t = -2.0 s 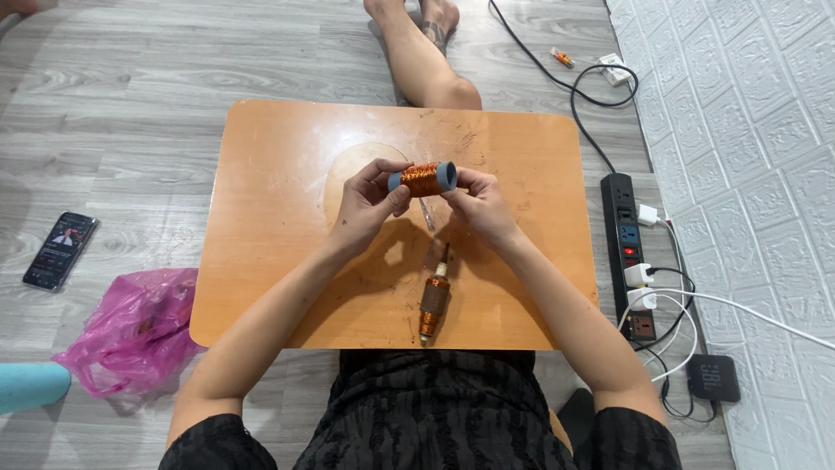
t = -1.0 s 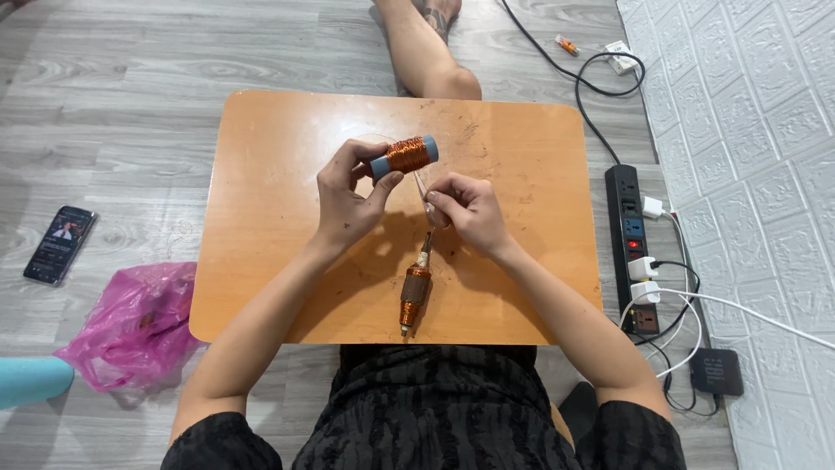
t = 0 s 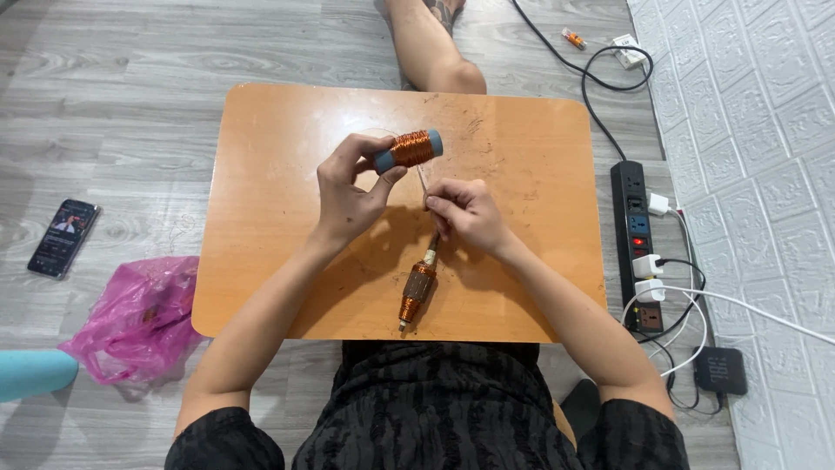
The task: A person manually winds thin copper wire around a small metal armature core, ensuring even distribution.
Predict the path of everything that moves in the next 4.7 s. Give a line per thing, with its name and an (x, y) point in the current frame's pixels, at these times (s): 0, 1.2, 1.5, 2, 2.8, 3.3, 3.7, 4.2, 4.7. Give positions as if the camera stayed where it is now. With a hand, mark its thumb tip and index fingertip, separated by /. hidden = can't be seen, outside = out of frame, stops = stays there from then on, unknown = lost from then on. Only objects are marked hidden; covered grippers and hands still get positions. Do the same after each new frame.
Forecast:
grey spool of copper wire: (410, 150) (413, 169) (413, 152) (427, 204) (422, 207) (418, 162) (427, 207) (421, 167) (422, 193)
left hand: (409, 164)/(394, 136) (411, 181)/(399, 164) (409, 165)/(395, 141) (425, 205)/(433, 185) (412, 197)/(425, 184) (410, 170)/(400, 145) (417, 197)/(428, 181) (413, 173)/(405, 148) (420, 197)/(421, 175)
right hand: (429, 197)/(424, 211) (446, 177)/(441, 190) (432, 190)/(426, 200) (452, 170)/(463, 189) (457, 169)/(461, 184) (429, 199)/(427, 216) (460, 167)/(458, 186) (431, 198)/(429, 216) (438, 182)/(434, 200)

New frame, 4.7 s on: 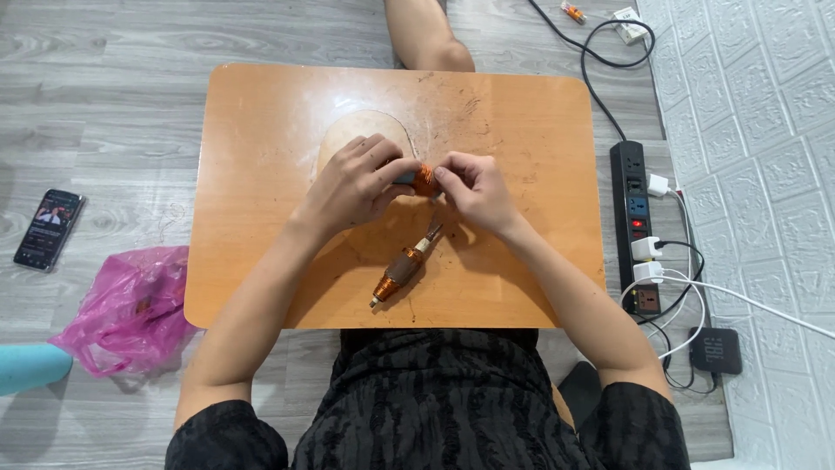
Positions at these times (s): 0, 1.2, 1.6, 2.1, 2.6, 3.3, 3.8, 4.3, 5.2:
grey spool of copper wire: (420, 179) (429, 163) (418, 156) (417, 181) (418, 173) (409, 176) (413, 182) (410, 159) (420, 186)
metal armature with copper windings: (403, 268) (406, 208) (407, 226) (422, 217) (434, 194) (439, 165) (458, 154) stops
left hand: (418, 183)/(419, 160) (429, 179)/(426, 141) (395, 152)/(423, 145) (398, 167)/(429, 169) (428, 196)/(421, 173) (392, 158)/(412, 150) (404, 188)/(402, 174) (402, 180)/(404, 138) (430, 195)/(426, 167)
right hand: (437, 167)/(433, 186) (422, 181)/(427, 148) (424, 171)/(418, 168) (435, 170)/(439, 178) (436, 167)/(438, 177) (436, 159)/(432, 158) (428, 174)/(435, 174) (424, 185)/(425, 186) (445, 171)/(444, 173)

